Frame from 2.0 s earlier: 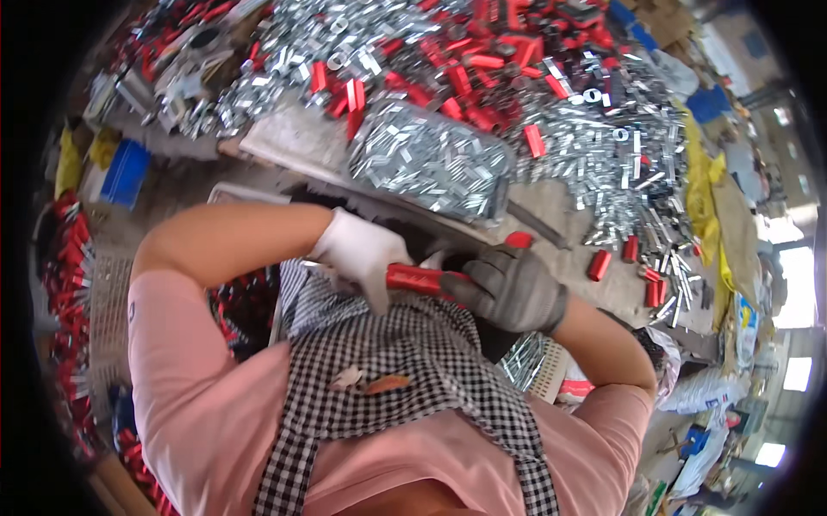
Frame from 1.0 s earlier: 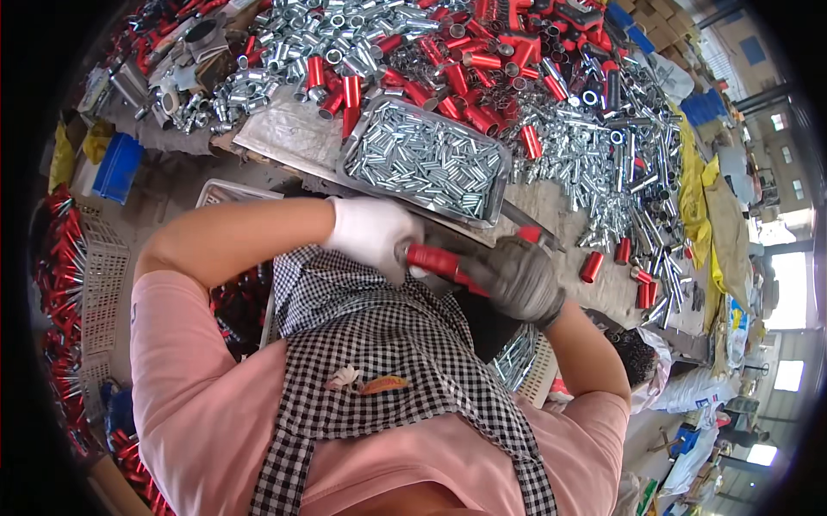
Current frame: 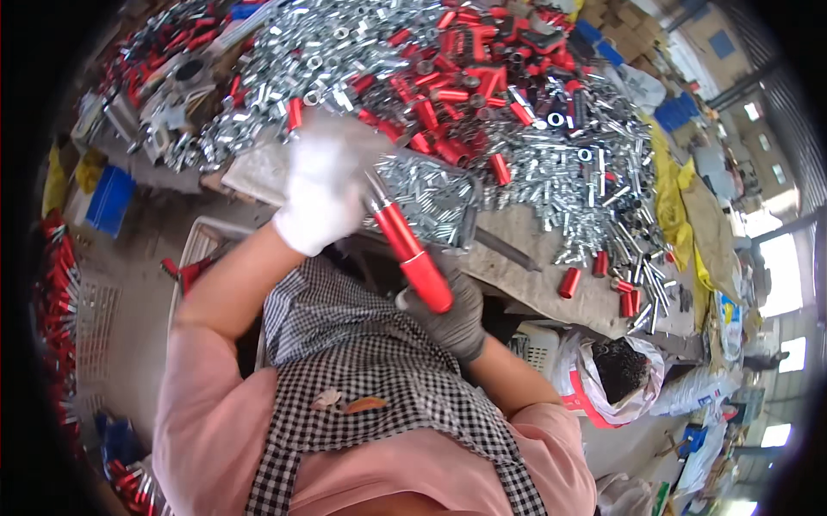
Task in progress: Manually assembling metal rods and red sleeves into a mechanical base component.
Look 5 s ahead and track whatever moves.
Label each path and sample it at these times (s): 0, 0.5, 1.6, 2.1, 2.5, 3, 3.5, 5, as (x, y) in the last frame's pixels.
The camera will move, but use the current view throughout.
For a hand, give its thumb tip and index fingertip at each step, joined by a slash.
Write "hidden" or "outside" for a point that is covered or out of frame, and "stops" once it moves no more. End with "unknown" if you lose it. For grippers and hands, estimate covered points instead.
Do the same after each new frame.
red-handled tool with metal barrel: (401, 236) (318, 298) (362, 276) (332, 235) (346, 250) (346, 281) (372, 297) (376, 304)
left hand: (353, 174)/(366, 147) (363, 256)/(376, 260) (374, 272)/(389, 269) (343, 252)/(354, 225) (360, 273)/(357, 240) (363, 298)/(360, 288) (380, 317)/(374, 305) (395, 327)/(388, 308)
right hand: (402, 297)/(425, 248) (494, 192)/(516, 174) (429, 203)/(421, 184) (350, 215)/(325, 178) (351, 78)/(375, 68) (369, 269)/(351, 257) (390, 299)/(375, 231) (405, 312)/(395, 279)

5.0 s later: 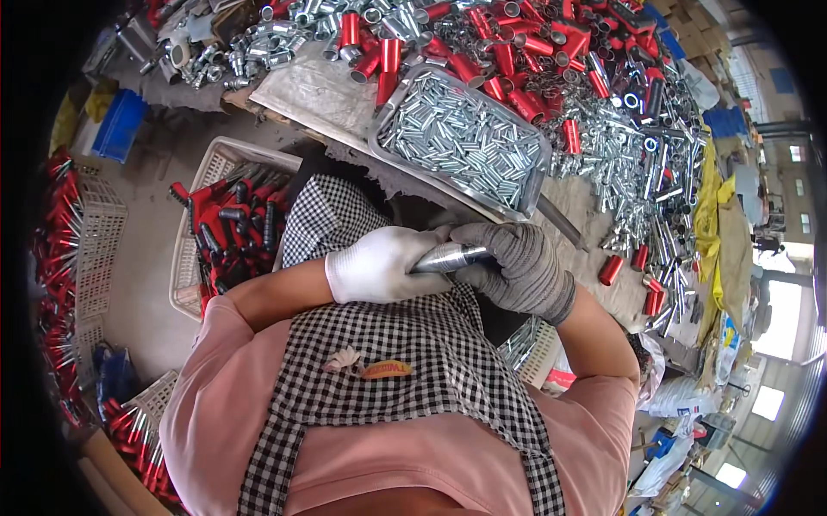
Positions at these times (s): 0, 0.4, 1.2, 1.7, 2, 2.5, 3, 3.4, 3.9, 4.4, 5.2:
red-handled tool with metal barrel: (424, 263) (377, 241) (455, 291) (452, 291) (420, 264) (432, 260) (450, 253) (376, 218) (223, 302) hidden hidden
short silver metal sleeve: (461, 255) (318, 132) hidden hidden hidden hidden hidden (298, 173) hidden hidden hidden
left hand: (440, 290)/(434, 267) (366, 172)/(371, 184) (457, 261)/(463, 267) (440, 260)/(451, 264) (427, 254)/(437, 257) (429, 257)/(429, 251) (394, 188)/(417, 198) (267, 153)/(289, 160) (192, 247)/(196, 251) (211, 304)/(217, 308) (307, 168)/(318, 148)
right hand: (459, 278)/(454, 240) (432, 295)/(435, 233) (461, 261)/(454, 255) (460, 292)/(455, 284) (469, 255)/(465, 244) (466, 233)/(463, 221) (475, 295)/(458, 264) (433, 215)/(393, 229) (375, 214)/(365, 217) (377, 248)/(370, 242) (616, 108)/(623, 115)

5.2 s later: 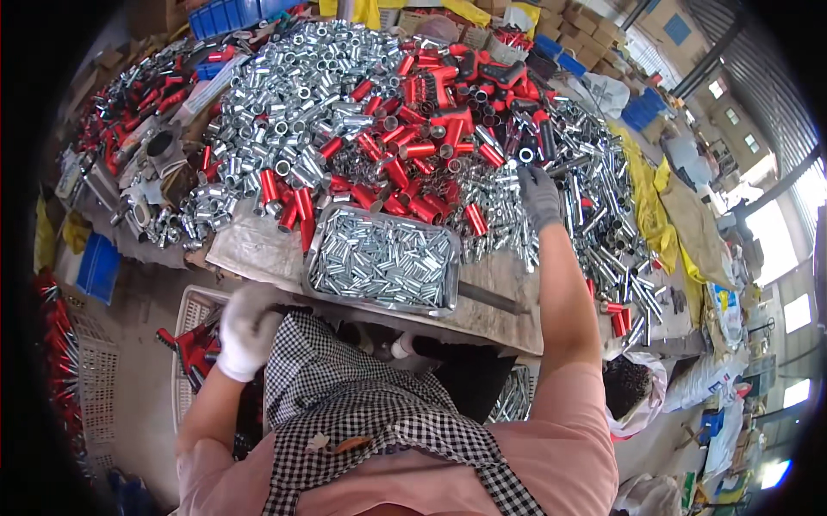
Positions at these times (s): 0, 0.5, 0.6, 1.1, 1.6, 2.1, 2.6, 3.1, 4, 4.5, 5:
slim silver metal rod: hidden (521, 174) (508, 199) (395, 294) (392, 312) (385, 297) (398, 297) (371, 324) (510, 298) (467, 313) (424, 339)
left hand: (261, 319)/(264, 303) (403, 304)/(415, 284) (406, 282)/(414, 249) (383, 286)/(384, 245) (381, 303)/(386, 265) (366, 301)/(371, 241) (297, 180)/(313, 175) (356, 332)/(365, 311) (441, 229)/(439, 216) (396, 294)/(412, 270) (395, 354)/(410, 331)
right hand: (509, 171)/(520, 171) (529, 187)/(522, 183) (504, 227)/(494, 216) (405, 338)/(393, 304) (407, 331)/(373, 336) (389, 318)/(376, 305) (399, 327)/(395, 303) (381, 348)/(379, 306) (513, 328)/(508, 305) (481, 331)/(480, 312) (416, 361)/(419, 307)

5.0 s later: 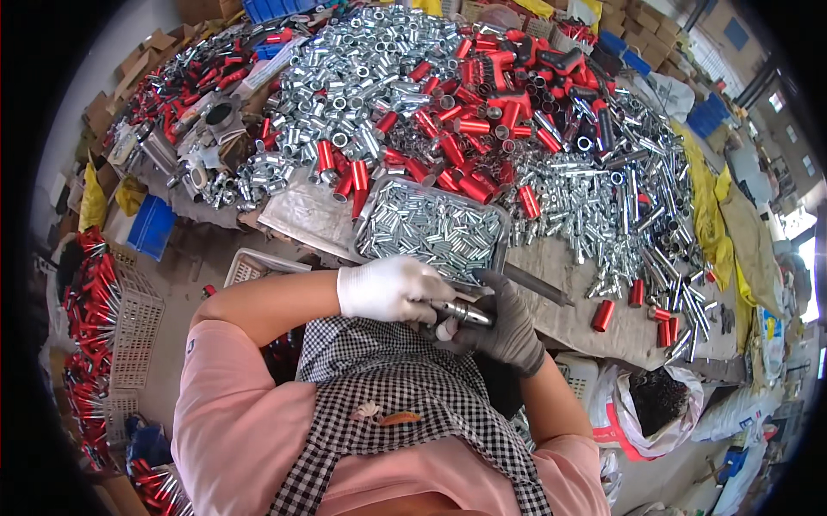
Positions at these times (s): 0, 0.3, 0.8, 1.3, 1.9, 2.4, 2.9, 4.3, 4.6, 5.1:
slim silver metal rod: (463, 312) (461, 307) (535, 258) (530, 254) (486, 276) (453, 340) hidden hidden hidden hidden
wide silver metal tube: hidden hidden hidden (567, 102) (433, 237) (416, 322) (461, 296) (465, 317) (460, 322) (462, 335)
left hand: (431, 323)/(450, 302) (444, 322)/(455, 300) (574, 177)/(570, 152) (559, 117)/(557, 114) (399, 223)/(414, 220) (396, 297)/(401, 306) (445, 245)/(448, 238) (442, 301)/(457, 292) (440, 293)/(451, 279) (426, 333)/(446, 331)
right hand: (451, 333)/(462, 280) (454, 331)/(465, 289) (530, 276)/(533, 262) (537, 275)/(537, 262) (495, 298)/(504, 277) (428, 355)/(443, 311) (458, 319)/(464, 298) (450, 331)/(460, 299) (449, 336)/(460, 302) (447, 342)/(463, 310)

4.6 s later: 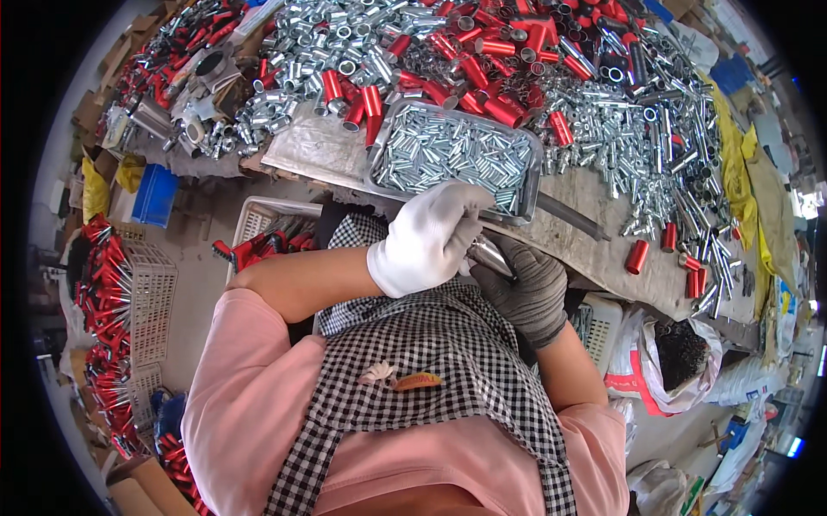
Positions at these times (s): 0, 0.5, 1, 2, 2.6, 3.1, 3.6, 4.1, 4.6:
wide silver metal tube: (490, 257) (493, 271) (475, 263) (465, 221) (458, 228) (460, 231) (443, 220) (416, 223) (417, 216)
red metal sleeve: (331, 85) (331, 85) (331, 85) (355, 84) (400, 159) (398, 189) (400, 154) (376, 158) (394, 162)
left hand: (470, 224)/(483, 207) (453, 270)/(476, 266) (460, 276)/(477, 244) (343, 74)/(354, 64) (382, 161)/(418, 117) (399, 215)/(412, 181) (385, 151)/(404, 123) (355, 153)/(383, 129) (385, 166)/(403, 133)
right hand: (478, 272)/(490, 234) (476, 279)/(493, 243) (492, 294)/(497, 250) (486, 268)/(469, 241) (477, 277)/(458, 256) (483, 279)/(469, 245) (457, 267)/(445, 248) (430, 260)/(416, 246) (420, 242)/(406, 230)

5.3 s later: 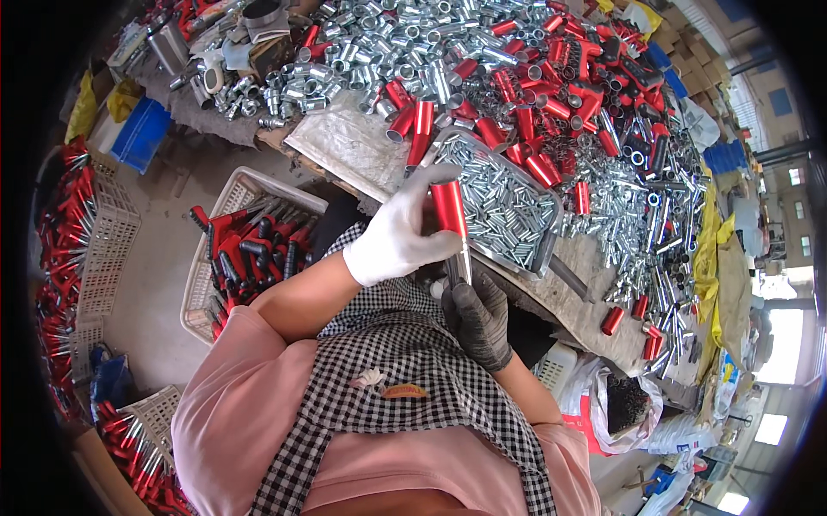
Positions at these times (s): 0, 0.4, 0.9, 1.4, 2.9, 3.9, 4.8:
wide silver metal tube: (460, 262) (454, 263) (455, 263) (469, 288) (467, 279) (460, 278) (461, 320)
red metal sleeve: (448, 210) (446, 214) (443, 211) (434, 242) (452, 224) (446, 223) (424, 282)
left hand: (452, 238)/(452, 175) (447, 212)/(454, 173) (450, 244)/(452, 184) (440, 277)/(451, 202) (445, 248)/(459, 170) (457, 259)/(454, 186) (432, 338)/(438, 215)
right hand: (461, 286)/(445, 274) (455, 286)/(439, 274) (458, 285)/(442, 282) (461, 297)/(489, 267) (466, 308)/(458, 278) (459, 304)/(449, 285) (455, 334)/(493, 302)

